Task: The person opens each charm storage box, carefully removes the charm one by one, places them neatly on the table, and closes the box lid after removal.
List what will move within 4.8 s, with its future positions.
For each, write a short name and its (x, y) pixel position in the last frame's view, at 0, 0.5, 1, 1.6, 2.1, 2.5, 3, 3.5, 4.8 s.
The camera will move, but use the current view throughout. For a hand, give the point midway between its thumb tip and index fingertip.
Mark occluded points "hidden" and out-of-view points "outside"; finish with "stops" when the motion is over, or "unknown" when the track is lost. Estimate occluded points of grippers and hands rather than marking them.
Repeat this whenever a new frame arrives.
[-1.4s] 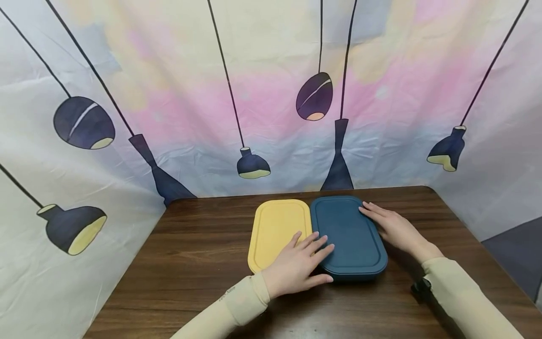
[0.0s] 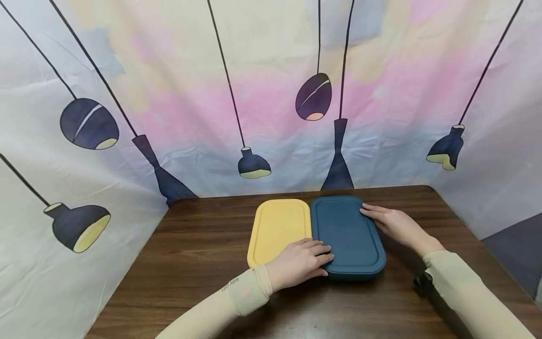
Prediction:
dark teal box lid: (347, 234) (348, 232) (348, 231) (349, 219) (345, 203) (325, 184) (283, 173) (245, 180) (199, 204)
left hand: (325, 267) (326, 263) (324, 259) (323, 239) (314, 217) (290, 188) (241, 162) (201, 151) (166, 150)
right hand: (361, 217) (362, 217) (363, 218) (368, 210) (363, 197) (346, 182) (309, 188) (276, 203) (221, 247)

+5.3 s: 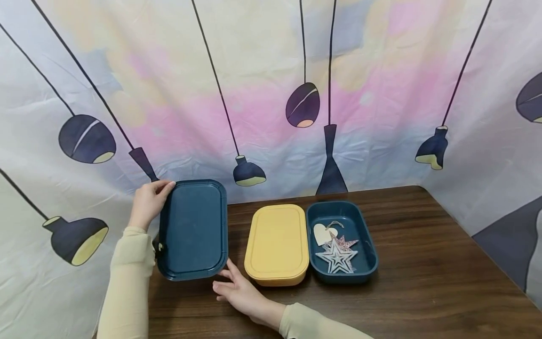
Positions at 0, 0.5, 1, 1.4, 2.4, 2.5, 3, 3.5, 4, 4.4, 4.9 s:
dark teal box lid: (193, 229) (198, 235) (205, 239) (209, 239) (213, 247) (213, 248) (212, 246) (210, 250) stops
left hand: (165, 182) (175, 195) (187, 203) (193, 211) (194, 223) (194, 223) (193, 224) (192, 226) (191, 229) (192, 226) (194, 216)
right hand: (213, 272) (215, 278) (219, 281) (223, 278) (223, 276) (223, 276) (224, 277) (222, 278) (220, 280) (217, 290) (217, 293)

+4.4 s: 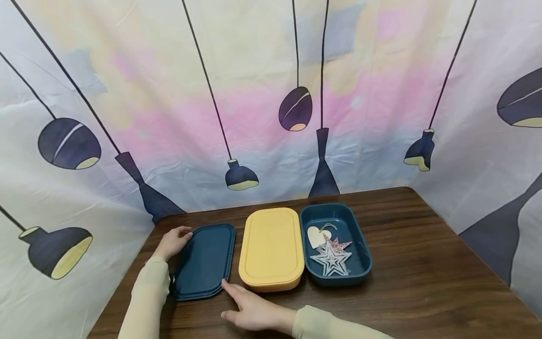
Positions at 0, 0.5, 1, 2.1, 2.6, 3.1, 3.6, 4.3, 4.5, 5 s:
left hand: (183, 232) (185, 221) (192, 209) (234, 216) unknown
right hand: (212, 298) (214, 302) (267, 273) (293, 264) (291, 274) stops

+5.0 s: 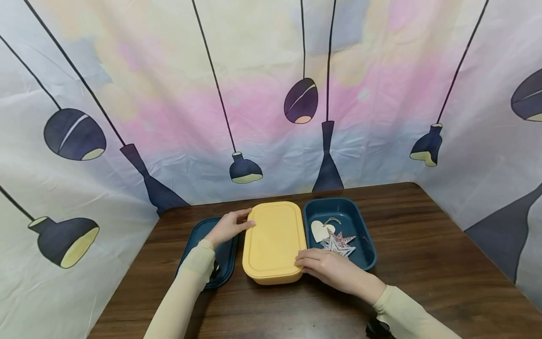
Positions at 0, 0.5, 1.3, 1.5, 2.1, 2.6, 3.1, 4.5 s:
yellow box lid: (274, 238) (274, 238) (270, 233) (266, 230) (257, 222) (255, 217) (259, 208) (241, 202)
left hand: (247, 216) (247, 216) (241, 211) (237, 208) (222, 206) (214, 205) (213, 208) (188, 203)
right hand: (293, 270) (293, 271) (291, 264) (288, 259) (285, 241) (286, 229) (296, 208) (268, 206)

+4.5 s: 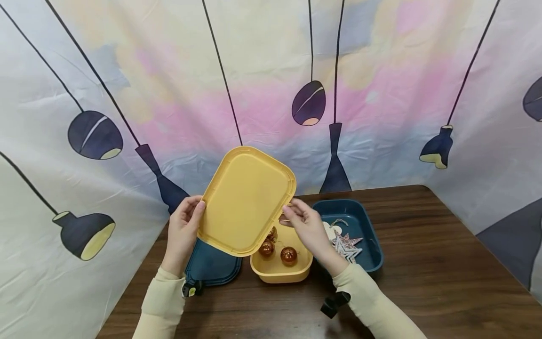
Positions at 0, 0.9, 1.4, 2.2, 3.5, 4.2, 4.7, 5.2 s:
yellow box lid: (247, 201) (222, 203) (216, 226) (217, 233) (225, 248) stops
left hand: (197, 201) (180, 205) (180, 211) (183, 219) (195, 241) (196, 242) stops
right hand: (274, 205) (241, 234) (234, 246) (228, 264) (232, 273) (231, 277) unknown

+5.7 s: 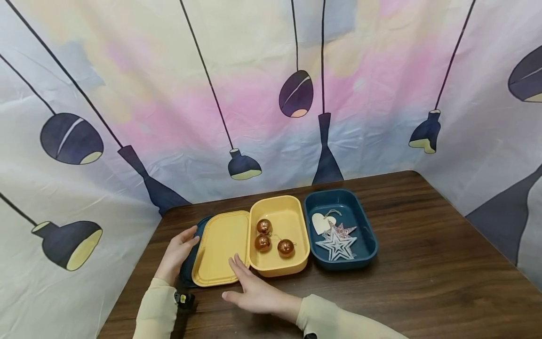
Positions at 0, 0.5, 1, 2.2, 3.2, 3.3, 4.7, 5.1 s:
shiny copper ball charm: (264, 227) (264, 227) (264, 227) (264, 227) (262, 226) (262, 226) (260, 198) (268, 188)
left hand: (190, 233) (207, 218) (240, 233) (250, 248) unknown
right hand: (218, 275) (228, 238) (253, 210) (252, 185) (251, 221) (252, 225) (250, 202) (260, 192)

